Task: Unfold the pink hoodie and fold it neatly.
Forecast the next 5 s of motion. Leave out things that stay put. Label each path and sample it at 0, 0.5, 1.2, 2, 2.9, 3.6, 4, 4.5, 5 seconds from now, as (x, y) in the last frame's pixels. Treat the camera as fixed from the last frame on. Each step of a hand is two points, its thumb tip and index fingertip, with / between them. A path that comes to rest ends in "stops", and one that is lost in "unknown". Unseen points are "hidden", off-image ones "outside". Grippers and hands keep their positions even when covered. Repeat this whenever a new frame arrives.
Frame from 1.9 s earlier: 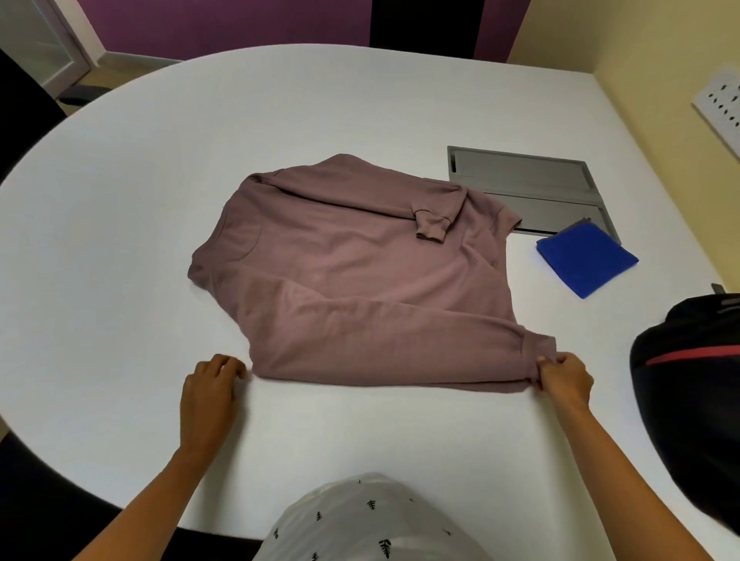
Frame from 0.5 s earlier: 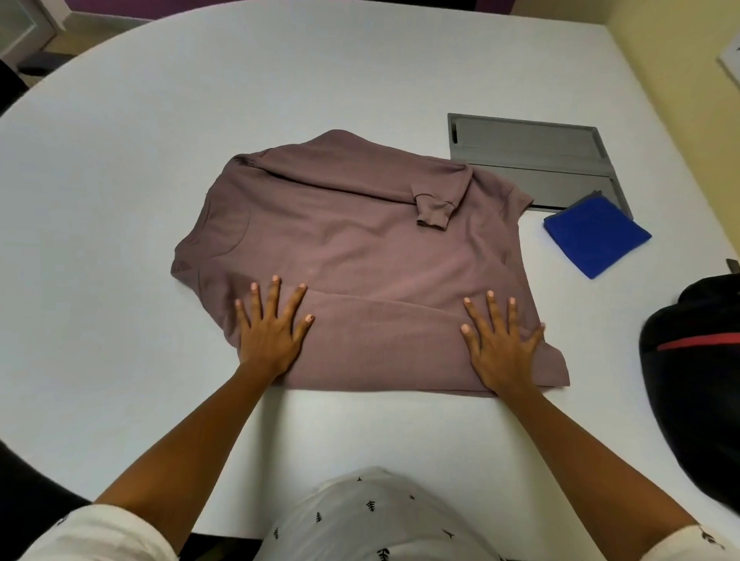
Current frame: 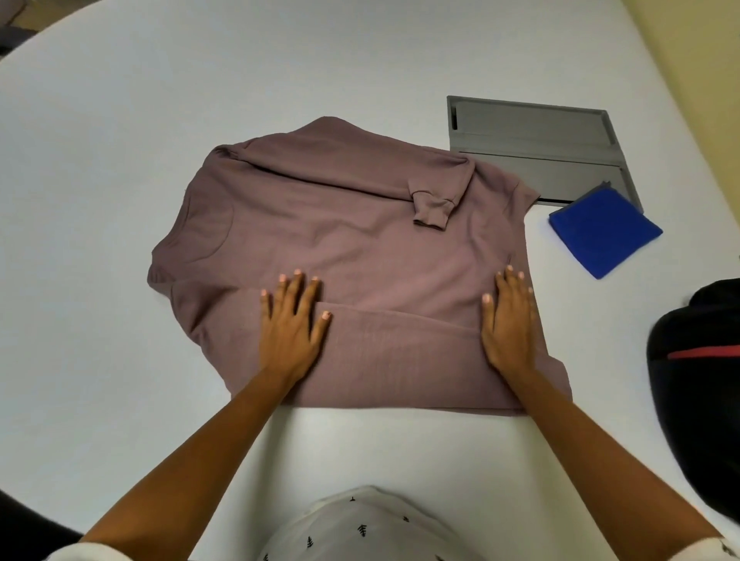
dusty pink hoodie: (356, 266) (358, 265) (361, 265) (350, 271) (339, 274) (340, 278) (342, 284) (353, 301) (362, 311)
left hand: (331, 310)/(318, 279) (360, 312)/(354, 283) (329, 329)/(314, 293) (147, 288)/(143, 289) (265, 344)/(244, 310) (253, 384)/(254, 352) (246, 414)/(263, 378) (231, 381)/(245, 374) (280, 382)/(284, 362)
right hand: (491, 287)/(502, 270) (497, 253)/(505, 228) (453, 350)/(457, 318) (258, 420)/(234, 385) (348, 360)/(349, 322) (448, 393)/(456, 362) (499, 403)/(479, 374) (535, 412)/(525, 394) (553, 360)/(544, 345)

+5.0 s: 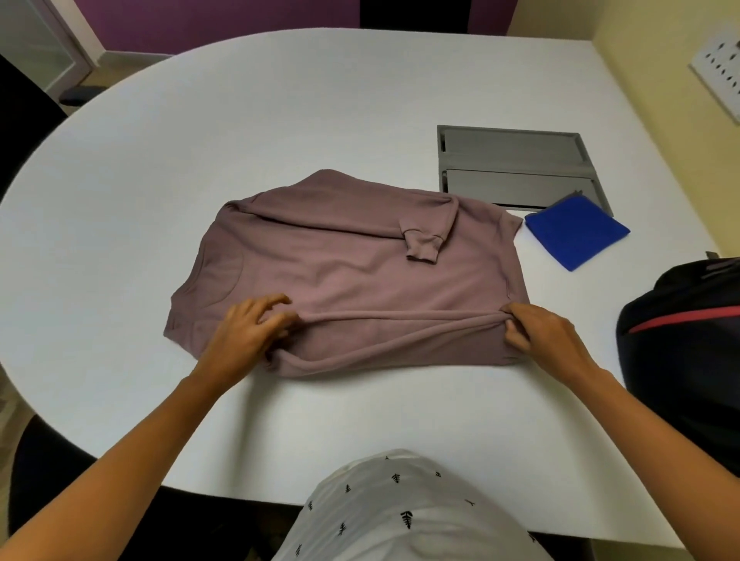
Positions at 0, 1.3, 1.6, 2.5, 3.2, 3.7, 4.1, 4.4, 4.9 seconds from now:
dusty pink hoodie: (353, 280) (361, 259) (360, 261) (355, 262) (343, 265) (346, 268) (342, 265) stops
left hand: (286, 334)/(289, 324) (307, 300)/(308, 280) (306, 305)/(302, 281) (191, 320)/(195, 322) (215, 306)/(217, 312) (223, 307)/(211, 329) (227, 293)/(222, 293) (277, 300)/(273, 279) (280, 300)/(269, 276)
right hand: (512, 321)/(509, 313) (454, 319)/(454, 292) (481, 306)/(488, 282) (307, 329)/(288, 303) (304, 304)/(299, 292) (262, 286)/(279, 279) (280, 289)/(278, 272) (322, 312)/(320, 285) (449, 293)/(462, 272)

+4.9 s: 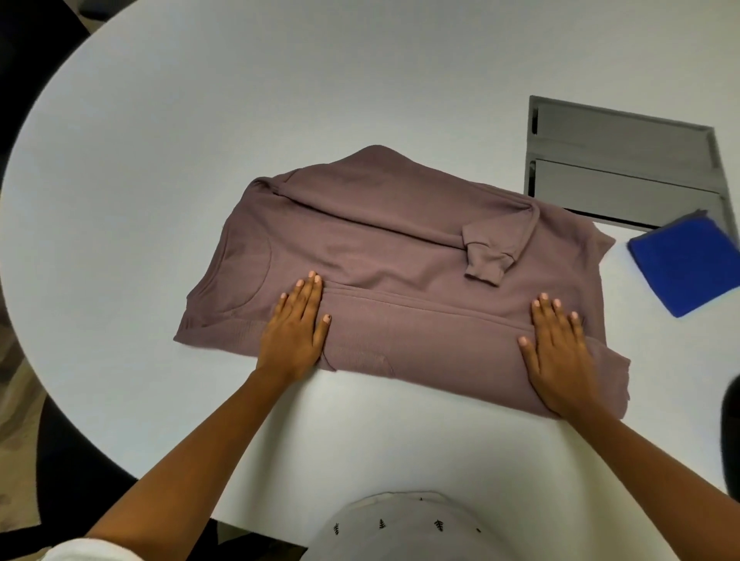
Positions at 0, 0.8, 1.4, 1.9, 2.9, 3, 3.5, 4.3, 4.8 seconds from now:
dusty pink hoodie: (399, 283) (403, 296) (417, 360) (418, 353) (413, 349) (412, 350) (411, 350) (409, 343) (416, 339)
left hand: (326, 316)/(314, 281) (367, 328)/(341, 289) (383, 402)/(358, 354) (411, 315)/(396, 277) (422, 286)/(407, 251) (422, 285)/(407, 250) (417, 262)/(407, 241) (380, 188)/(382, 188) (399, 192)/(402, 173)
right hand: (528, 334)/(544, 305) (528, 367)/(551, 336) (557, 448)/(578, 411) (513, 359)/(520, 321) (554, 315)/(576, 297) (590, 323)/(600, 303) (638, 305)/(638, 284) (605, 277)/(606, 275) (614, 273)/(614, 250)

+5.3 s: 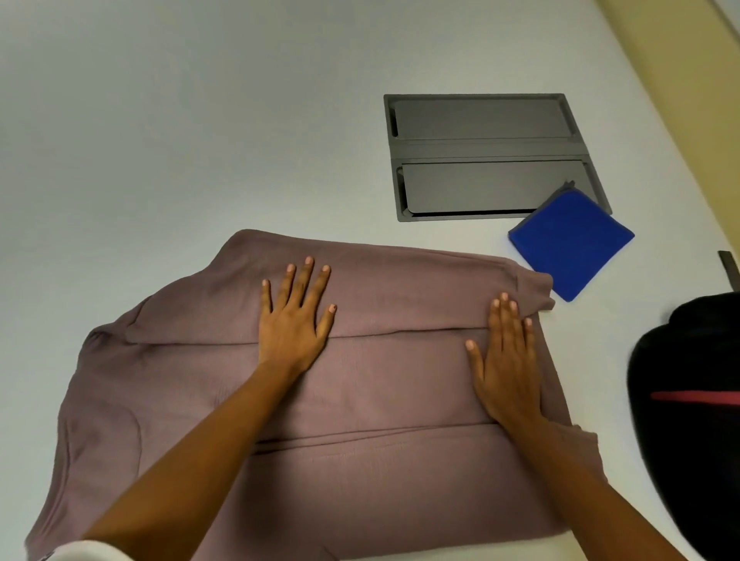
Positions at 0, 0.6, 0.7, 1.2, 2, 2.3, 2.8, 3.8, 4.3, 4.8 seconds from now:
dusty pink hoodie: (310, 405) (309, 399) (307, 399) (315, 390) (306, 402) (302, 400) (301, 401) (321, 410) (305, 409) (299, 403)
left hand: (329, 305)/(320, 269) (485, 277)/(480, 251) (507, 277)/(501, 254) (507, 259)/(506, 233) (504, 341)/(503, 303) (531, 331)/(534, 299) (544, 320)/(542, 280) (207, 418)/(197, 372) (121, 419)/(81, 396) (114, 431)/(71, 410)
right hand: (471, 337)/(496, 302) (511, 341)/(541, 342) (509, 340)/(528, 344) (537, 325)/(559, 308) (484, 383)/(516, 350) (501, 435)/(513, 396) (494, 439)/(507, 398) (274, 421)/(264, 381) (171, 369)/(160, 357) (156, 350)/(136, 317)

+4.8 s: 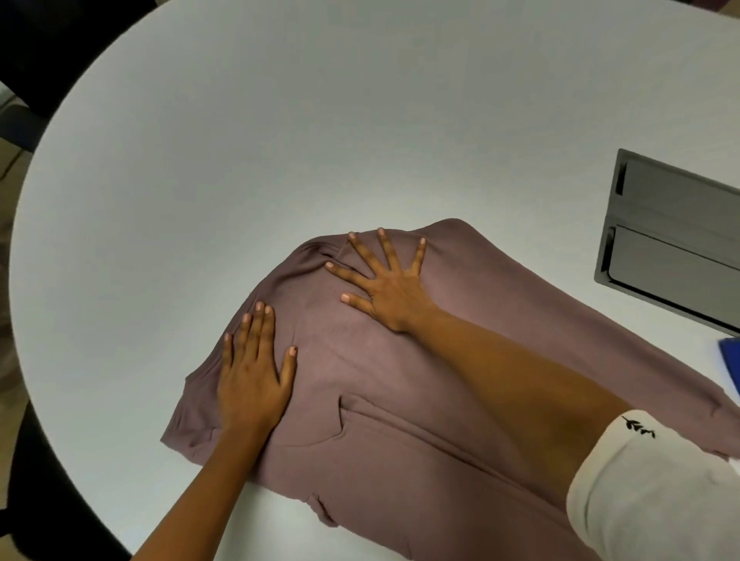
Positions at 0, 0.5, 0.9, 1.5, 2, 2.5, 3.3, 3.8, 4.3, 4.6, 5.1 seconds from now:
dusty pink hoodie: (445, 407) (442, 404) (438, 398) (435, 399) (436, 402) (435, 405) (437, 406) (478, 453) (458, 461) (458, 463) (458, 453)
left hand: (289, 347)/(263, 311) (322, 328)/(311, 287) (320, 329)/(310, 288) (405, 293)/(403, 257) (437, 281)/(432, 264) (473, 295)/(467, 255) (445, 229)/(450, 213) (387, 321)/(407, 315) (334, 393)/(374, 374) (375, 353)/(380, 325) (337, 286)/(306, 263)
right hand: (343, 296)/(336, 260) (390, 382)/(378, 342) (440, 330)/(445, 312) (449, 347)/(467, 308) (560, 339)/(568, 321) (641, 356)/(676, 333) (707, 381)/(698, 359) (701, 512)/(728, 484) (708, 560)/(692, 535) (676, 560)/(664, 530) (517, 464)/(517, 418)

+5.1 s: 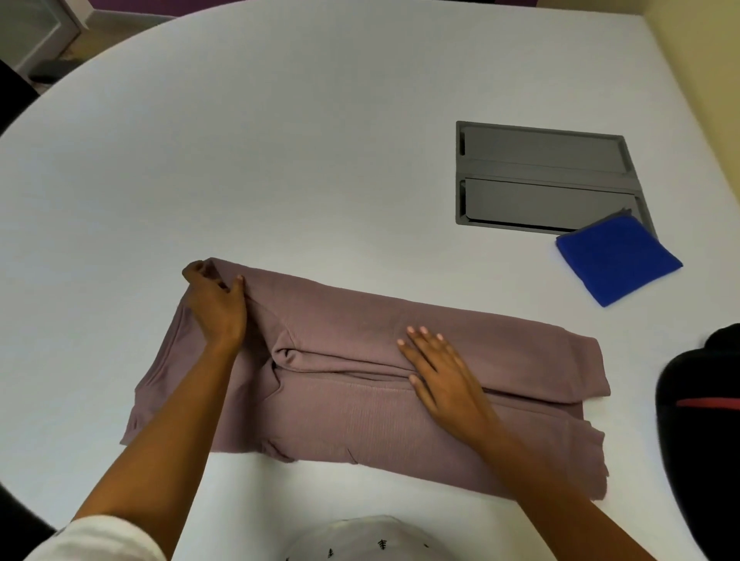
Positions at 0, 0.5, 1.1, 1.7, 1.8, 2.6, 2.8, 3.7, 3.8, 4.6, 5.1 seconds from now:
dusty pink hoodie: (368, 379) (368, 372) (366, 378) (369, 368) (369, 374) (362, 371) (362, 371) (360, 360) stops
left hand: (237, 278)/(205, 266) (247, 266)/(224, 239) (288, 350)/(301, 331) (294, 278)/(303, 270) (288, 323)/(300, 309) (351, 309)/(343, 275) (349, 310)/(338, 277) (275, 333)/(279, 333) (282, 336)/(287, 336) (361, 354)/(355, 317) (335, 347)/(333, 320)
right hand: (415, 373)/(407, 339) (412, 374)/(402, 345) (520, 392)/(520, 361) (540, 341)/(537, 304) (532, 365)/(527, 336) (473, 332)/(481, 296) (483, 333)/(493, 300) (534, 381)/(535, 371) (523, 384)/(524, 371) (449, 371)/(466, 334) (529, 378)/(546, 349)

